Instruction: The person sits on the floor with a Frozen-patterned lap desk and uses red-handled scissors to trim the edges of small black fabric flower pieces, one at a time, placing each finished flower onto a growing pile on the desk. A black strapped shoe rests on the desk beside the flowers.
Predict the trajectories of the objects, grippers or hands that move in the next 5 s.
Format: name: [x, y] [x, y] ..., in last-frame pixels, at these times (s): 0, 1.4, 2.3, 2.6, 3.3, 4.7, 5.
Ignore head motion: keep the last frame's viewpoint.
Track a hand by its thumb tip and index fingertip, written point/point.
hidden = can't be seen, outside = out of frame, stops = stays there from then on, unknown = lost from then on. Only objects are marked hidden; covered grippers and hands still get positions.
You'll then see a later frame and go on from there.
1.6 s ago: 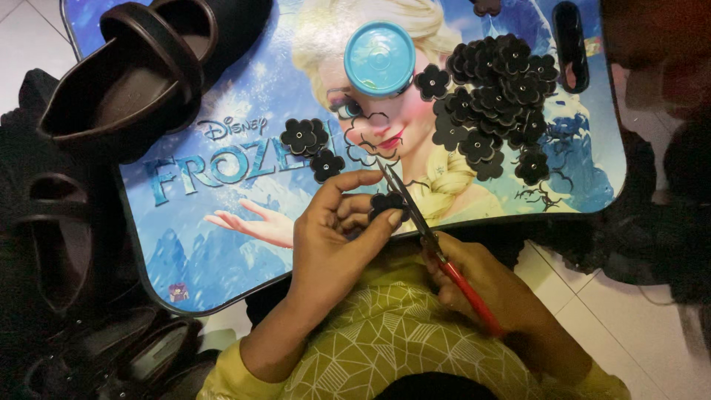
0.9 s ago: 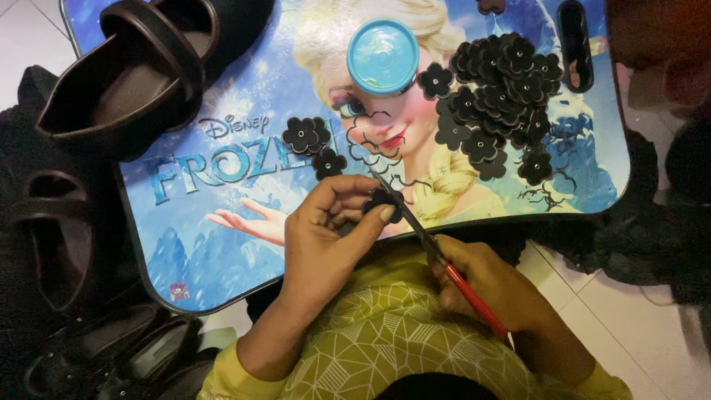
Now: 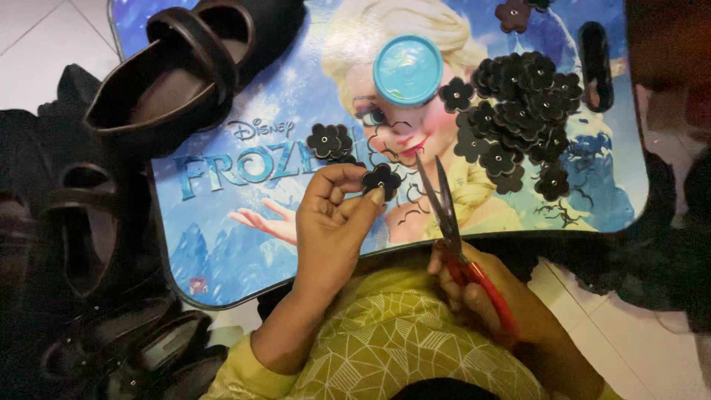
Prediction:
red-handled scissors: [455, 247] [602, 220] [529, 134] [526, 132] [558, 143] [542, 148] [563, 178]
black fabric flower: [381, 181] [315, 113] stops
left hand: [375, 196]/[362, 172] [473, 190]/[487, 163] [421, 190]/[417, 169] [390, 185]/[378, 182] [369, 188]/[357, 170] [453, 167]/[449, 125] [447, 169]/[441, 161]
right hand: [466, 290]/[432, 272] [569, 254]/[550, 218] [519, 178]/[563, 139] [520, 138]/[558, 114] [406, 122]/[419, 34] [527, 199]/[542, 175] [530, 239]/[541, 198]

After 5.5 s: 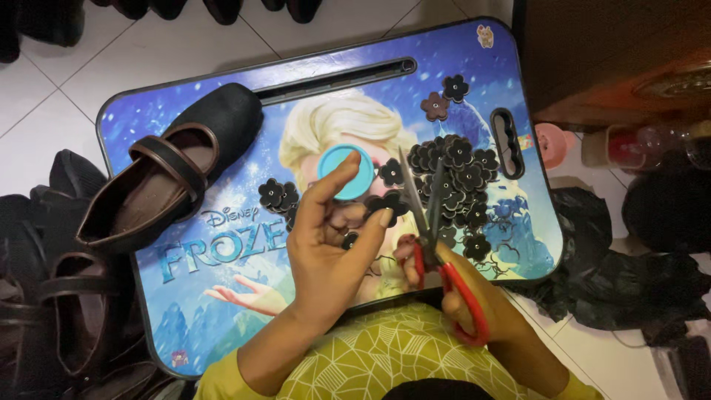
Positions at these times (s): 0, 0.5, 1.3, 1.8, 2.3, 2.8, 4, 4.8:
red-handled scissors: [429, 244] [415, 241] [491, 216] [498, 229] [416, 240] [393, 242] [395, 247] [396, 247]
black fabric flower: [387, 208] [376, 204] [278, 210] stops
black fabric flower: [392, 172] [392, 172] [392, 172] [380, 179] [369, 186] [367, 203] [366, 209] [364, 210]
left hand: [378, 220]/[351, 175] [363, 203]/[355, 170] [393, 210]/[408, 177] [395, 179]/[400, 171] [368, 197]/[349, 158] [367, 210]/[356, 199] [368, 219]/[359, 189] [368, 221]/[356, 187]
right hand: [452, 300]/[404, 252] [436, 297]/[392, 249] [504, 275]/[461, 218] [502, 286]/[464, 226] [425, 304]/[397, 238] [409, 293]/[381, 245] [412, 302]/[384, 259] [416, 304]/[405, 275]

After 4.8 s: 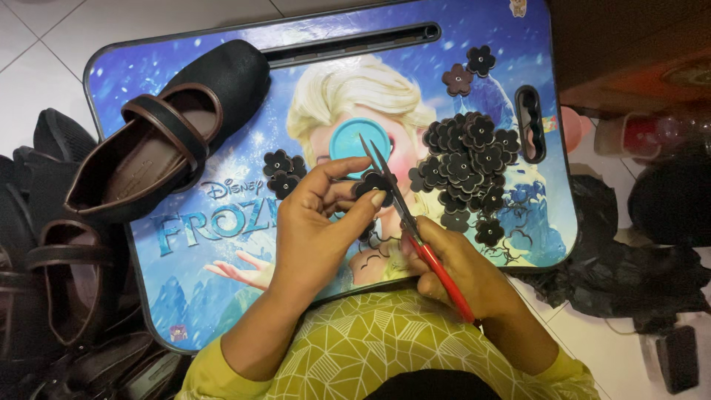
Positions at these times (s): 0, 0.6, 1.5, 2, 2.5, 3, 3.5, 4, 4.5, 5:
black fabric flower: [374, 189] [374, 191] [390, 205] [393, 206] [392, 204] [384, 196] [388, 202] [388, 202] [389, 202] [382, 201]
left hand: [378, 201]/[367, 164] [378, 195]/[366, 165] [397, 204]/[389, 187] [397, 207]/[392, 194] [396, 203]/[391, 191] [386, 197]/[390, 177] [392, 204]/[378, 167] [393, 204]/[379, 167] [394, 205]/[379, 168] [389, 204]/[376, 162]
right hand: [427, 289]/[411, 257] [427, 287]/[407, 255] [435, 283]/[378, 224] [439, 283]/[382, 219] [429, 281]/[400, 243] [433, 285]/[402, 242] [436, 289]/[396, 235] [433, 288]/[398, 241] [429, 289]/[404, 244] [429, 288]/[414, 254]

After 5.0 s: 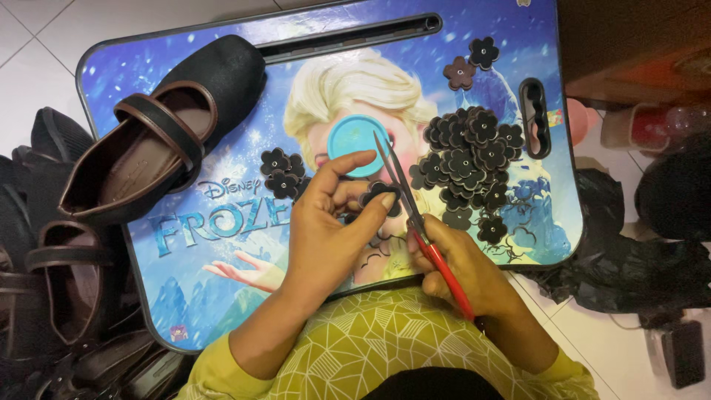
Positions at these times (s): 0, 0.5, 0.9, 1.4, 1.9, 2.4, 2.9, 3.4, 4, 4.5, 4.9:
black fabric flower: [382, 199] [375, 195] [371, 188] [378, 186] [384, 193] [380, 190] [377, 188] [394, 201] stops
left hand: [389, 202]/[375, 159] [382, 198]/[364, 153] [375, 190]/[356, 147] [382, 198]/[362, 149] [389, 205]/[370, 157] [384, 201]/[364, 152] [377, 196]/[354, 148] [393, 204]/[381, 165] [398, 203]/[389, 170] [393, 201]/[390, 180] [395, 204]/[393, 181]
right hand: [429, 288]/[415, 252] [431, 290]/[419, 255] [431, 289]/[417, 252] [433, 287]/[411, 250] [436, 291]/[414, 249] [439, 293]/[425, 259] [435, 293]/[424, 261] [441, 283]/[399, 245] [432, 280]/[405, 245] [434, 282]/[413, 250] [435, 280]/[402, 239]

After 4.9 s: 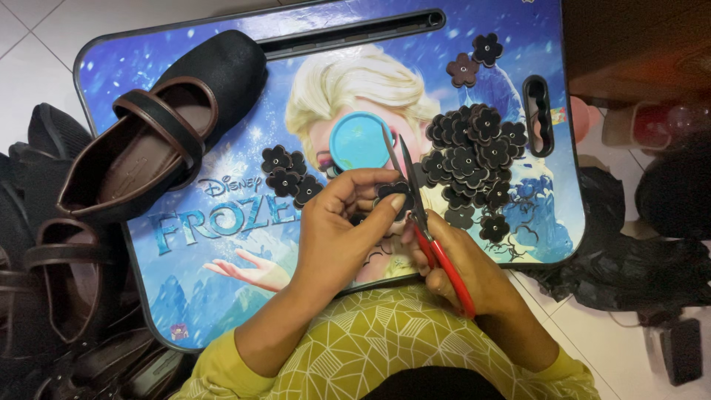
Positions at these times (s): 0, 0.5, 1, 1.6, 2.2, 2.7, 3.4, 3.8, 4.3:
black fabric flower: [394, 199] [397, 199] [388, 198] [377, 192] [385, 188] [390, 194] [388, 190] [383, 185] [379, 182]
left hand: [397, 202]/[395, 179] [398, 204]/[396, 177] [390, 202]/[382, 163] [375, 194]/[366, 158] [393, 199]/[371, 149] [396, 206]/[378, 158] [392, 204]/[374, 155] [389, 201]/[369, 153] [378, 194]/[358, 146]
right hand: [438, 279]/[404, 238] [440, 284]/[414, 247] [443, 282]/[417, 251] [441, 291]/[424, 257] [436, 284]/[413, 248] [440, 286]/[409, 244] [444, 285]/[419, 252] [442, 293]/[422, 255] [439, 294]/[422, 258]

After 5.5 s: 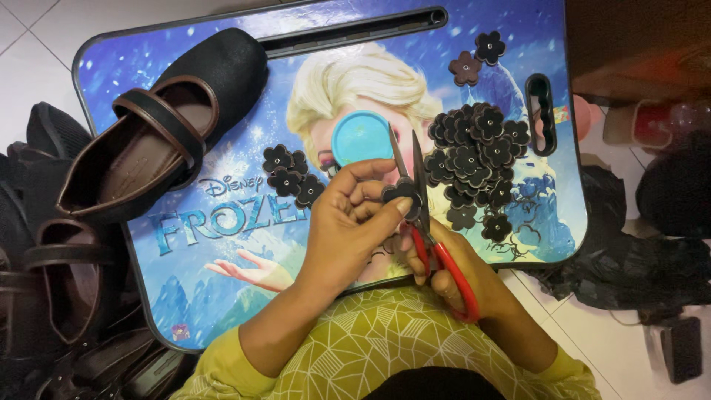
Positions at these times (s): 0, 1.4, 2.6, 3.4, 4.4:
black fabric flower: [401, 199] [395, 197] [378, 183] [395, 194] [387, 189]
left hand: [401, 205]/[395, 167] [396, 203]/[392, 176] [376, 189]/[363, 152] [396, 203]/[383, 163] [386, 197]/[370, 156]
right hand: [451, 283]/[401, 245] [442, 280]/[418, 253] [441, 287]/[418, 260] [448, 286]/[411, 249] [447, 292]/[421, 259]

